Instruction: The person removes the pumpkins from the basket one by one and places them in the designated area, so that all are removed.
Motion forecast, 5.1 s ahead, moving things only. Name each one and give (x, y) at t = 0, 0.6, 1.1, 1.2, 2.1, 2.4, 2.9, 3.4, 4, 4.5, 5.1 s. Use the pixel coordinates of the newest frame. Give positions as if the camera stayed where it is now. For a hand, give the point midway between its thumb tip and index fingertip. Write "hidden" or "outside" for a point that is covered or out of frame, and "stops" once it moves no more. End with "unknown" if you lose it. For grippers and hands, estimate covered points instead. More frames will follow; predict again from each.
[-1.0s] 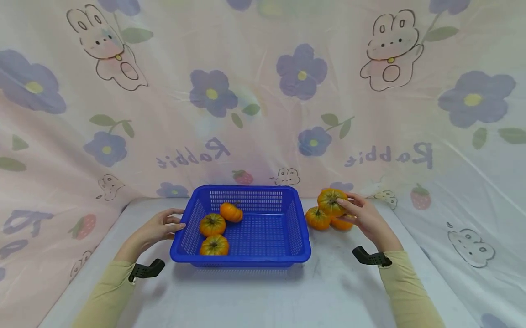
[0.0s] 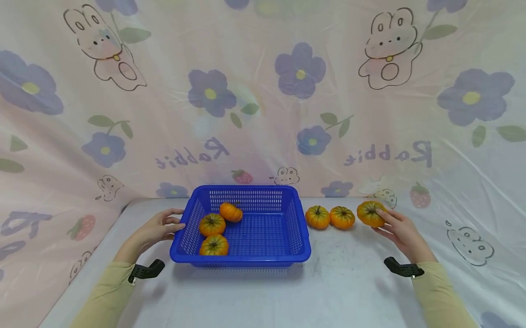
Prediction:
right hand: (384, 211) (386, 221) (386, 221) (386, 221) (388, 221) (387, 221) (392, 217) (386, 203) (353, 186) (320, 183) (280, 194)

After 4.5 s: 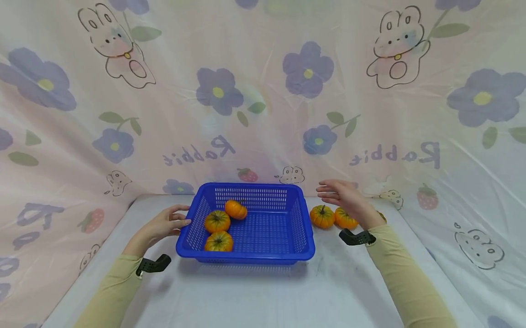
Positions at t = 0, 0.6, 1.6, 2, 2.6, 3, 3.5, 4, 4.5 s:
right hand: (325, 182) (285, 192) (241, 216) (231, 221) (225, 226) (222, 229) (221, 230) (216, 232) (218, 234)

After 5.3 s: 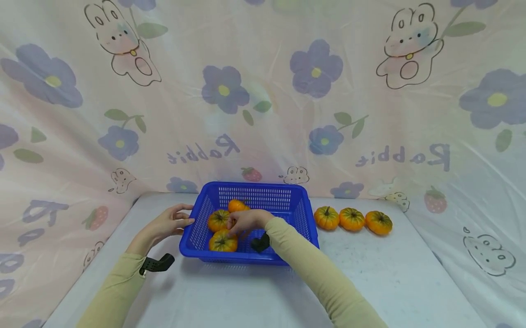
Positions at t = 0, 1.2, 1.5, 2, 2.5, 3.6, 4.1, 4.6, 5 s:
small orange pumpkin with green top: (223, 242) (231, 237) (236, 229) (249, 219) (267, 213) (302, 211) (321, 219) (334, 228) (336, 237)
right hand: (230, 235) (236, 231) (242, 222) (255, 214) (273, 207) (312, 206) (331, 215) (346, 224) (349, 234)

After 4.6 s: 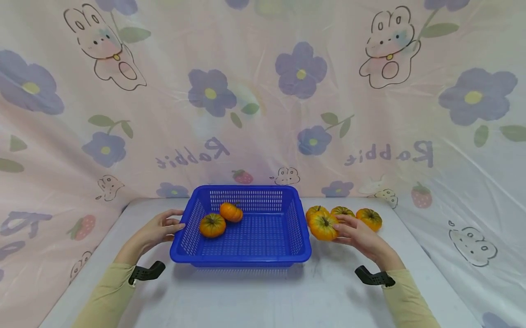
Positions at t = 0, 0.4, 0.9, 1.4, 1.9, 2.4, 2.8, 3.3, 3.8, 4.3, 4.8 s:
small orange pumpkin with green top: (324, 227) (328, 236) (327, 243) (326, 244) (323, 245) stops
right hand: (336, 222) (340, 232) (338, 238) (336, 239) (335, 240) (338, 241) (345, 233) (339, 212) (316, 203) (289, 200) (265, 204)

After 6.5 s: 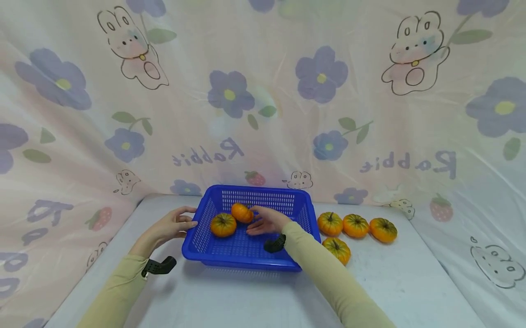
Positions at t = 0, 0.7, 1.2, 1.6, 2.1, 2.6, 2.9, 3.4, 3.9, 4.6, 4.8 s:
small orange pumpkin with green top: (242, 213) (241, 213) (242, 214) (242, 215) (246, 217) (248, 208) (252, 197) (265, 186) (280, 186) (309, 204) (316, 210)
right hand: (254, 215) (253, 214) (251, 214) (250, 214) (252, 215) (254, 205) (259, 194) (273, 183) (292, 182) (321, 201) (331, 207)

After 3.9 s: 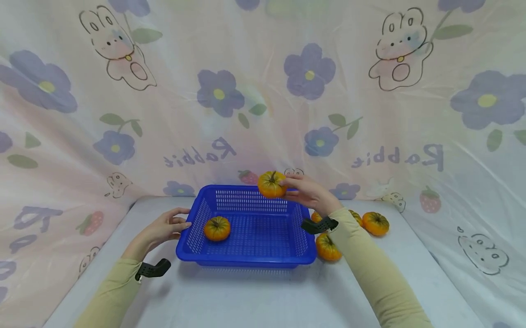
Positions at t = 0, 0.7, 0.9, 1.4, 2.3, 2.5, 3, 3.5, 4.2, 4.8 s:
small orange pumpkin with green top: (273, 184) (301, 201) (309, 207) (333, 216) (364, 237) (364, 240) (361, 245) stops
right hand: (284, 180) (313, 197) (323, 203) (348, 212) (381, 235) (381, 238) (376, 242) (373, 242) (371, 240) (379, 218)

